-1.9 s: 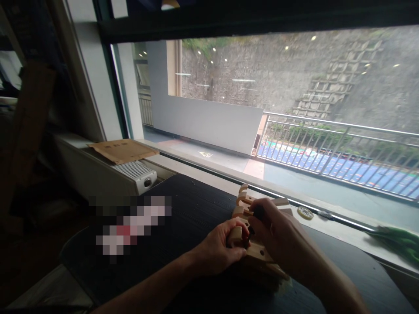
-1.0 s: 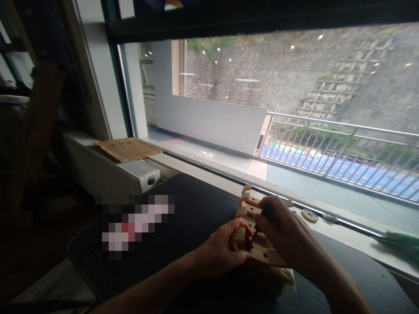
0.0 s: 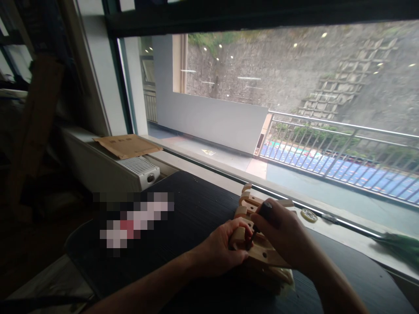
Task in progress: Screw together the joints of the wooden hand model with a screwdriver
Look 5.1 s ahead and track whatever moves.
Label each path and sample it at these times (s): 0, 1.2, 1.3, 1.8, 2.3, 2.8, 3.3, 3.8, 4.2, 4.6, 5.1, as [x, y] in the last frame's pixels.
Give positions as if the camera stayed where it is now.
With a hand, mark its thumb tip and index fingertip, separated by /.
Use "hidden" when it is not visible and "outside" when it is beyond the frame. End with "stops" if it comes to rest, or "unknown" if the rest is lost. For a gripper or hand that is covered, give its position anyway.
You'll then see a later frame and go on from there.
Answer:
right hand: [254, 217]/[257, 217] [259, 211]/[265, 218] [257, 214]/[261, 218] [257, 213]/[265, 221] [259, 213]/[266, 219] [258, 215]/[265, 222] [261, 215]/[265, 221] [260, 217]/[263, 221] [262, 219]/[263, 218] [262, 213]/[267, 219] [260, 215]/[266, 220]

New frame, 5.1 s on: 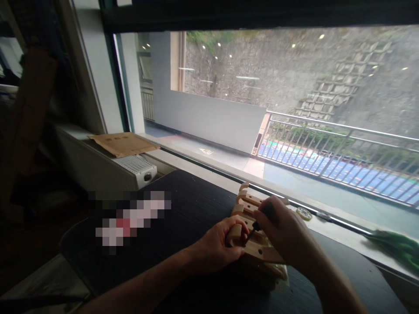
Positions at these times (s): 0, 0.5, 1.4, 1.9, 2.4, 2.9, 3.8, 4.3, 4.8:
right hand: [256, 213]/[262, 218] [260, 211]/[264, 217] [259, 219]/[256, 216] [257, 216]/[258, 216] [260, 209]/[262, 215] [258, 207]/[262, 216] [255, 214]/[254, 214] [254, 220]/[252, 216] [254, 218]/[251, 214]

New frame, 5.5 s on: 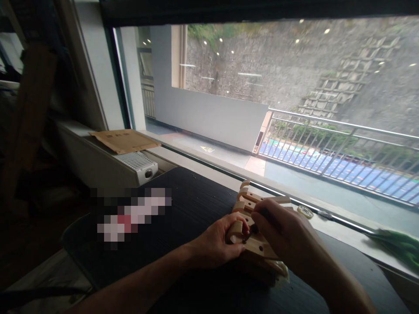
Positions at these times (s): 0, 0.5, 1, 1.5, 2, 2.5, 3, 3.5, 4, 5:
black-handled screwdriver: [256, 226] [258, 224] [259, 224] [260, 221] [260, 221] [258, 222] [257, 224] [254, 224] [257, 226] [263, 221]
right hand: [255, 217]/[257, 222] [257, 217]/[256, 208] [258, 214]/[259, 209] [260, 210]/[263, 213] [260, 207]/[265, 215] [256, 210]/[260, 216] [256, 213]/[259, 217] [252, 219]/[255, 223] [255, 219]/[258, 219] [264, 204]/[265, 213]

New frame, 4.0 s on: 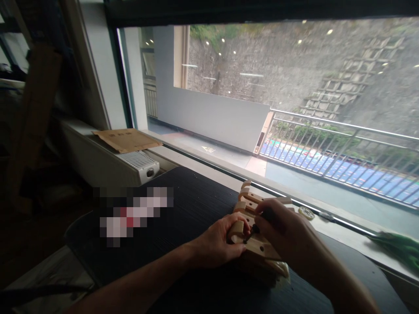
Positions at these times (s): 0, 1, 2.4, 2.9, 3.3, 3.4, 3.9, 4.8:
black-handled screwdriver: [258, 226] [264, 221] [286, 211] [262, 221] [269, 213] [271, 211] [294, 218] [278, 232]
left hand: [245, 250]/[250, 237] [245, 252]/[249, 236] [246, 254]/[252, 232] [241, 249]/[244, 234] [240, 253]/[243, 235] [240, 253]/[244, 234] [242, 260]/[249, 237] [244, 256]/[250, 240]
right hand: [256, 220]/[259, 219] [265, 205]/[266, 213] [282, 219]/[277, 221] [257, 218]/[259, 226] unknown

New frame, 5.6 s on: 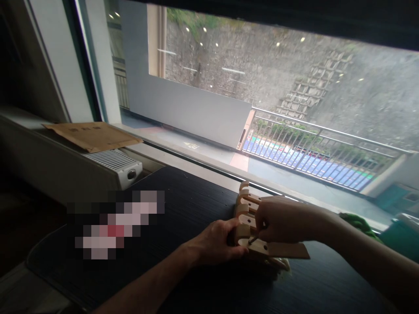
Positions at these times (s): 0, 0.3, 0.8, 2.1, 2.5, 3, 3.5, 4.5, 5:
right hand: [264, 233]/[271, 239] [273, 237]/[269, 241] [266, 236]/[265, 236] [263, 225]/[262, 224] [259, 222]/[266, 229] [264, 219]/[266, 228] [262, 220]/[265, 230] [261, 218]/[264, 227] [258, 210]/[267, 223]

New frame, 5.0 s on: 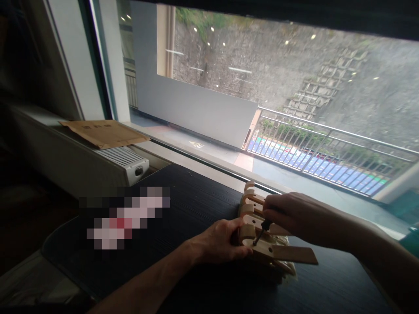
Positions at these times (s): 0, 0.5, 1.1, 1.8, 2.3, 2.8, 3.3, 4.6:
right hand: [264, 210]/[272, 224] [263, 217]/[274, 228] [268, 219]/[279, 231] [272, 221]/[276, 231] [271, 224]/[278, 234] [268, 220]/[278, 232] [271, 225]/[275, 232] [267, 218]/[272, 227]

